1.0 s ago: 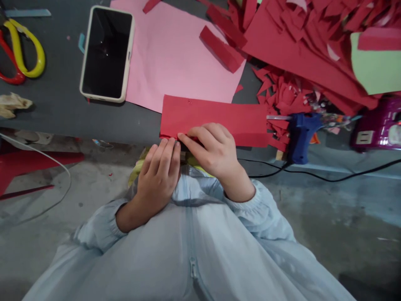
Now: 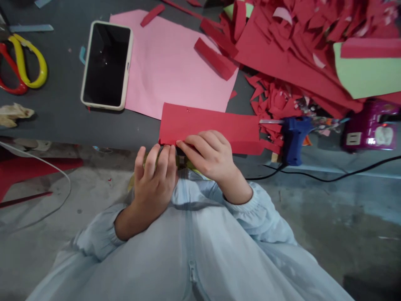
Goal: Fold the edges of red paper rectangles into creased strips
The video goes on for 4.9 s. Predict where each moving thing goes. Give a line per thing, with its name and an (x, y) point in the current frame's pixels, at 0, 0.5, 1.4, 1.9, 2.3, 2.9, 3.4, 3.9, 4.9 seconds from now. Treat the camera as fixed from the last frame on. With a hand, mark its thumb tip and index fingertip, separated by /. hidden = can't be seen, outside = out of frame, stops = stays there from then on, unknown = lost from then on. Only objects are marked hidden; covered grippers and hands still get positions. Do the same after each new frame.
left hand: (174, 167)/(178, 148) (168, 168)/(174, 148) (165, 169)/(169, 152) (166, 167)/(175, 145) (167, 165)/(178, 141) (173, 164)/(181, 139) (191, 162)/(203, 144) (195, 159)/(209, 143) (202, 148)/(197, 150)
right hand: (183, 147)/(179, 147) (182, 147)/(176, 146) (181, 148)/(177, 148) (187, 151)/(181, 150) (205, 145)/(203, 141) (216, 142)/(207, 142) (214, 145)/(209, 144) (219, 147)/(214, 148) (221, 145)/(213, 148)

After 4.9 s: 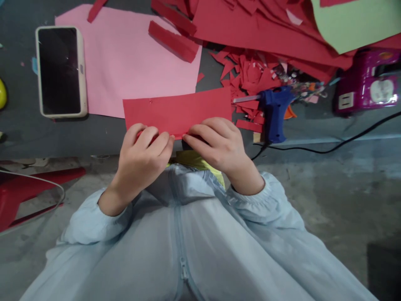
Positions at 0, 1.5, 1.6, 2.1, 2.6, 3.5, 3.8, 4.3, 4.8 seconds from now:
left hand: (172, 144)/(171, 146) (173, 152)/(185, 138) (172, 151)/(186, 138) (183, 147)/(194, 130) (178, 148)/(195, 129) (201, 145)/(201, 132) (200, 145)/(200, 133) (196, 144)/(205, 131) (205, 145)/(210, 133)
right hand: (191, 137)/(186, 141) (208, 135)/(202, 140) (209, 135)/(200, 140) (207, 135)/(199, 137) (221, 133)/(212, 136) (219, 135)/(210, 135) (230, 132)/(220, 134) (229, 135)/(216, 138) (231, 139)/(223, 138)

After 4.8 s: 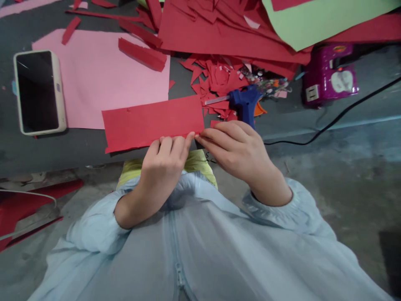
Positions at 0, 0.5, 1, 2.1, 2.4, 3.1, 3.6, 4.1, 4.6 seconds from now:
red paper rectangle: (155, 123) (155, 122) (154, 122) (154, 122) (152, 122) (154, 124) (152, 126) (146, 130) (145, 131)
left hand: (182, 150)/(188, 138) (179, 151)/(190, 135) (178, 150)/(192, 134) (180, 150)/(193, 134) (175, 152)/(182, 134) (155, 164)/(158, 143) (142, 170)/(143, 148) (122, 163)/(131, 154) (118, 161)/(126, 157)
right hand: (205, 142)/(198, 142) (216, 143)/(205, 132) (209, 134)/(203, 136) (208, 144)/(199, 130) (209, 147)/(198, 131) (208, 146)/(197, 132) (159, 149)/(155, 141) (143, 153)/(135, 151) (144, 154)/(142, 156)

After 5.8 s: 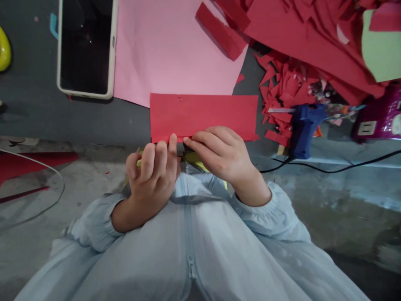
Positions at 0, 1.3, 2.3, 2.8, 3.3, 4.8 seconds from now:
left hand: (176, 160)/(180, 139) (176, 161)/(184, 141) (168, 160)/(178, 137) (164, 160)/(177, 136) (199, 154)/(209, 137) (162, 157)/(176, 135)
right hand: (192, 148)/(186, 146) (194, 147)/(185, 144) (179, 160)/(180, 138) (204, 156)/(211, 134) (210, 154)/(213, 133) (190, 155)/(193, 132)

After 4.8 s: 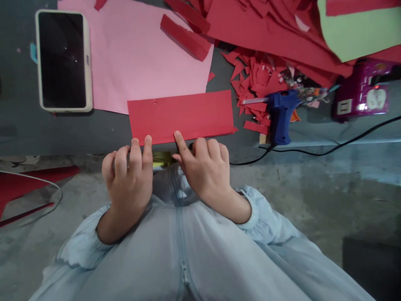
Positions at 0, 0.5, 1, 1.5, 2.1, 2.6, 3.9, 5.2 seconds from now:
left hand: (148, 161)/(156, 138) (146, 160)/(157, 136) (144, 162)/(157, 136) (184, 157)/(199, 135) (189, 152)/(204, 133) (190, 151)/(200, 131) (203, 147)/(220, 129) (216, 143)/(230, 126)
right hand: (173, 156)/(175, 134) (202, 150)/(205, 129) (212, 147)/(217, 127) (225, 138)/(214, 131) (228, 135)/(215, 136) (228, 134)/(218, 135) (241, 134)/(235, 125) (243, 137)/(232, 128)

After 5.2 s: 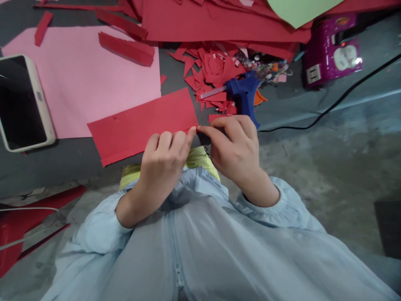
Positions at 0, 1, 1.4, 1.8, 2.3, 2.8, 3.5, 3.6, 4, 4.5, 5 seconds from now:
left hand: (183, 148)/(194, 128) (178, 148)/(187, 126) (182, 155)/(179, 130) (160, 169)/(164, 151) (148, 169)/(150, 147) (154, 165)/(161, 143) (168, 163)/(168, 139) (171, 161)/(171, 139) (177, 161)/(180, 137) (179, 160)/(186, 136) (182, 160)/(185, 137)
right hand: (208, 136)/(197, 129) (227, 137)/(210, 129) (206, 131)/(196, 126) (200, 137)/(193, 137) (193, 141)/(184, 142) (193, 142)/(185, 145) (192, 141)/(186, 145) (193, 145)/(185, 144) (195, 151)/(187, 141) (203, 143)/(197, 134) (193, 149)/(189, 133)

